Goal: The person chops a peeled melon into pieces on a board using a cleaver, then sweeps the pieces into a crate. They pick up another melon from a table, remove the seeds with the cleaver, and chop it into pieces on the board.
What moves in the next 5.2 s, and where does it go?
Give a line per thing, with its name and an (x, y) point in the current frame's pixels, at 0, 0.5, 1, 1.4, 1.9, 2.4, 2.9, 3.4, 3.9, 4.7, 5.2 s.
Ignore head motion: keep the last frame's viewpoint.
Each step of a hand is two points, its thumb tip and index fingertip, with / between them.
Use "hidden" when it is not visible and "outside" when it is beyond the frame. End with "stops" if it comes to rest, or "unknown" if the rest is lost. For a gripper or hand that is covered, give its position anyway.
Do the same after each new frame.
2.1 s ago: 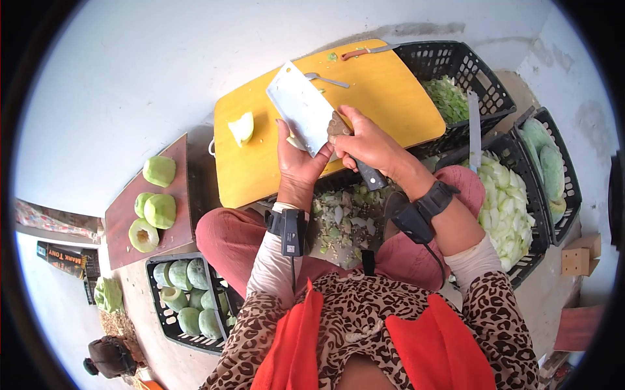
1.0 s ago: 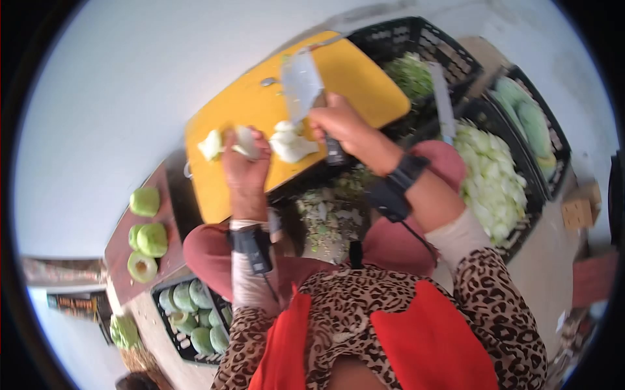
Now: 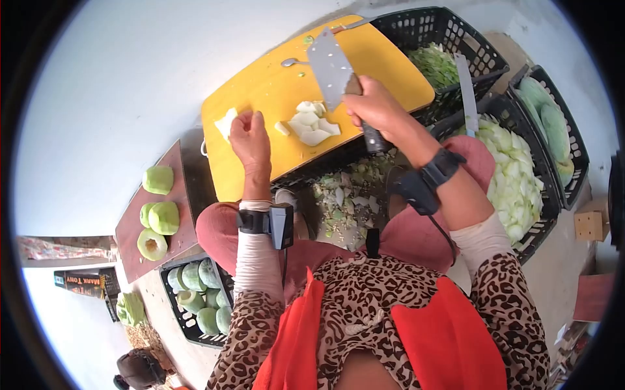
steel cleaver with dark handle: (337, 78) (354, 119) (322, 125) (332, 114) (525, 183) (549, 160) (544, 159) (429, 127) (363, 146) (334, 129) (292, 123)
pile of pale melon slices: (311, 124) (302, 122) (290, 115) (295, 99) hidden hidden hidden hidden hidden hidden hidden
small thin melon sliver: hidden hidden hidden hidden hidden hidden hidden (409, 108) (329, 147) hidden hidden
left hand: (258, 113)/(254, 116) (321, 131)/(281, 112) (321, 114)/(295, 102) (331, 90)/(305, 81) (480, 120)/(460, 76) (352, 97)/(352, 95) (330, 107)/(332, 106) (357, 118)/(324, 84) (323, 138)/(323, 131) (307, 142)/(311, 156) (308, 153)/(314, 159)
right hand: (343, 100)/(344, 95) (366, 149)/(367, 139) (326, 156)/(331, 150) (334, 153)/(340, 146) (515, 213)/(522, 207) (537, 197)/(550, 190) (537, 194)/(546, 194) (453, 186)/(456, 182) (391, 200)/(394, 191) (348, 154)/(353, 156) (305, 119)/(305, 126)

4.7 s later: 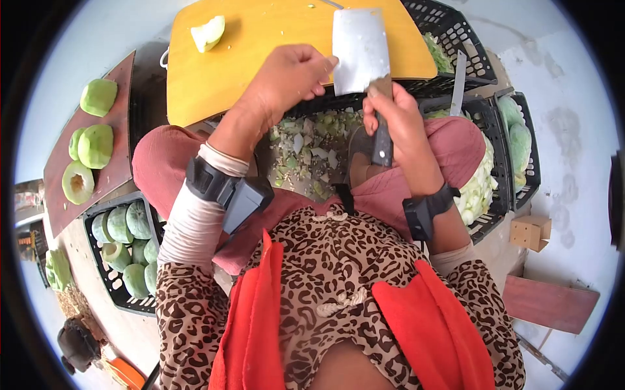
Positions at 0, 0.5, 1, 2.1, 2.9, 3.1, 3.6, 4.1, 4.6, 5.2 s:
steel cleaver with dark handle: (363, 60) (312, 40) (272, 42) hidden (249, 46) (240, 46) (229, 48) (237, 57) (251, 61) (265, 53)
handful of pale melon pieces: hidden hidden hidden hidden (321, 154) (320, 154) (319, 155) (300, 160) (416, 91) hidden
left hand: (340, 60)/(331, 78) (328, 74)/(323, 84) (259, 52)/(264, 65) (207, 32)/(214, 46) (234, 28)/(241, 40) (231, 34)/(238, 47) (220, 49)/(228, 62) (230, 49)/(230, 72) (239, 54)/(245, 68) (239, 41)/(249, 52)
right hand: (371, 90)/(371, 95) (325, 42)/(315, 50) (302, 133)/(305, 133) (298, 143)/(300, 137) (322, 156)/(322, 146) (324, 158)/(324, 147) (324, 159)/(322, 151) (300, 156)/(294, 154) (418, 76)/(411, 66) (337, 110)/(339, 108)

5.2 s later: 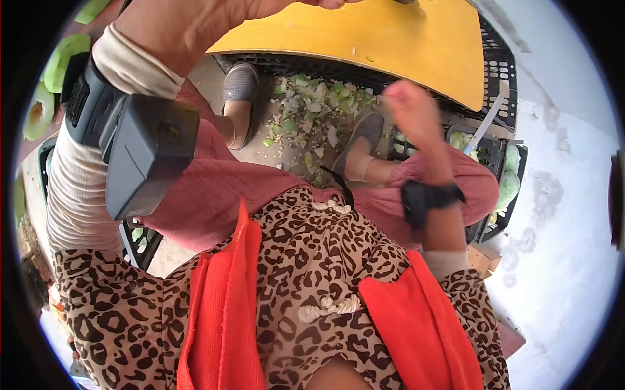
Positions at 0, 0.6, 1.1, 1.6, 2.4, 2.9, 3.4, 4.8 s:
steel cleaver with dark handle: (414, 4) outside outside outside outside outside outside (462, 17)
green-edged melon slice: hidden hidden hidden (326, 138) (405, 122) (453, 127) (393, 60) hidden
left hand: outside outside outside outside outside outside outside (431, 12)/(423, 13)
right hand: (388, 97)/(389, 94) (338, 136)/(341, 122) (333, 138)/(339, 116) (330, 140)/(333, 133) (415, 132)/(426, 125) (461, 135)/(477, 132) (397, 65)/(404, 64) (455, 38)/(402, 39)

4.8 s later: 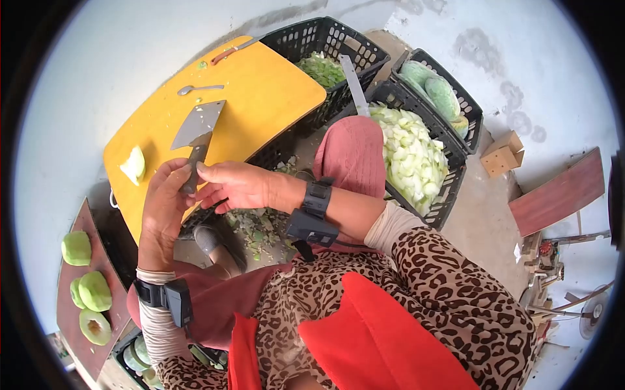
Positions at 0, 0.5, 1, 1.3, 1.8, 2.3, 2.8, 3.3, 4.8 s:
steel cleaver with dark handle: (198, 132) (213, 135) (213, 137) (211, 138) (204, 131) (205, 135) (227, 155) (225, 117) (182, 166)
peeled melon wedge: (133, 165) (133, 165) (133, 165) (130, 175) (146, 167) (139, 169) (137, 168) (189, 166) (195, 168)
left hand: (184, 167)/(189, 163) (219, 186)/(223, 178) (123, 168)/(116, 172) (128, 170)/(129, 177) (137, 176)/(139, 174) (127, 182)/(130, 177) (125, 181)/(129, 175) (172, 176)/(177, 169) (202, 183)/(176, 170)
right hand: (201, 162)/(198, 187) (227, 161)/(220, 173) (233, 168)/(231, 173) (232, 171)/(233, 176) (232, 176)/(234, 175) (243, 179)/(246, 175) (272, 194)/(273, 189) (266, 174)/(265, 162) (231, 192)/(228, 168)

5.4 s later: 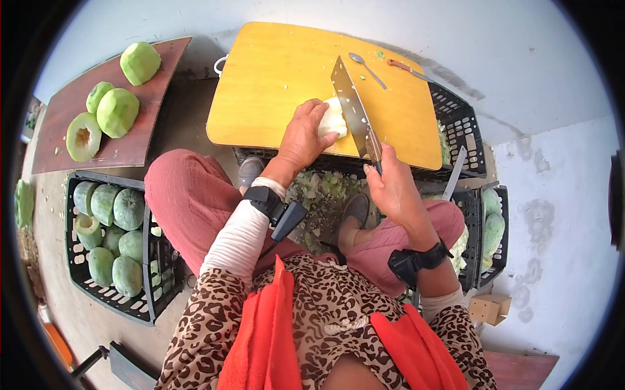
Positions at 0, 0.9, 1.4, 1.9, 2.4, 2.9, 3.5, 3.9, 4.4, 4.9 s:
steel cleaver with dark handle: (355, 112) (334, 96) (343, 102) (346, 109) (338, 96) (351, 95) (347, 108) (346, 110) (348, 110) (340, 106)
right hand: (369, 165)/(380, 147) (344, 143)/(356, 138) (365, 157)/(375, 143) (367, 164)/(376, 153) (352, 144)/(364, 140) (367, 148)/(377, 134) (363, 168)/(372, 147) (364, 174)/(374, 149) (368, 174)/(374, 151) (358, 160)/(366, 149)

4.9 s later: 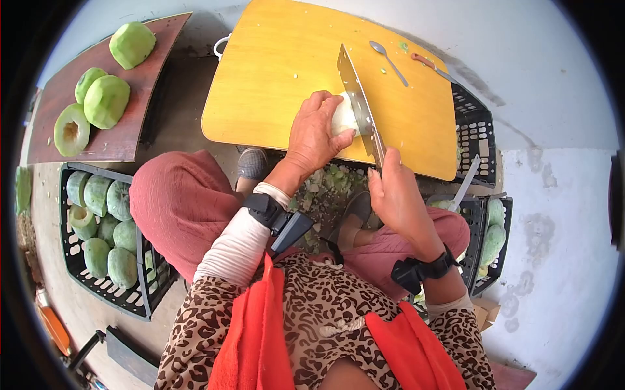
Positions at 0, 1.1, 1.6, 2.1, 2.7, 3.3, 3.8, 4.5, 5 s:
steel cleaver with dark handle: (359, 107) (365, 112) (354, 101) (364, 88) (352, 102) (344, 79) (350, 103) (339, 91) (355, 94)
left hand: (348, 133)/(340, 100) (349, 133)/(345, 101) (347, 130)/(340, 98) (345, 129)/(337, 99) (346, 129)/(337, 100) (338, 133)/(332, 101) (338, 130)/(332, 99) (338, 125)/(329, 97) (339, 125)/(329, 101)
right hand: (373, 172)/(384, 160) (381, 179)/(393, 168) (368, 162)/(380, 155) (374, 141)/(385, 135) (370, 169)/(380, 158) (359, 136)/(370, 130) (370, 170)/(382, 148) (357, 151)/(367, 142) (371, 153)/(383, 144)

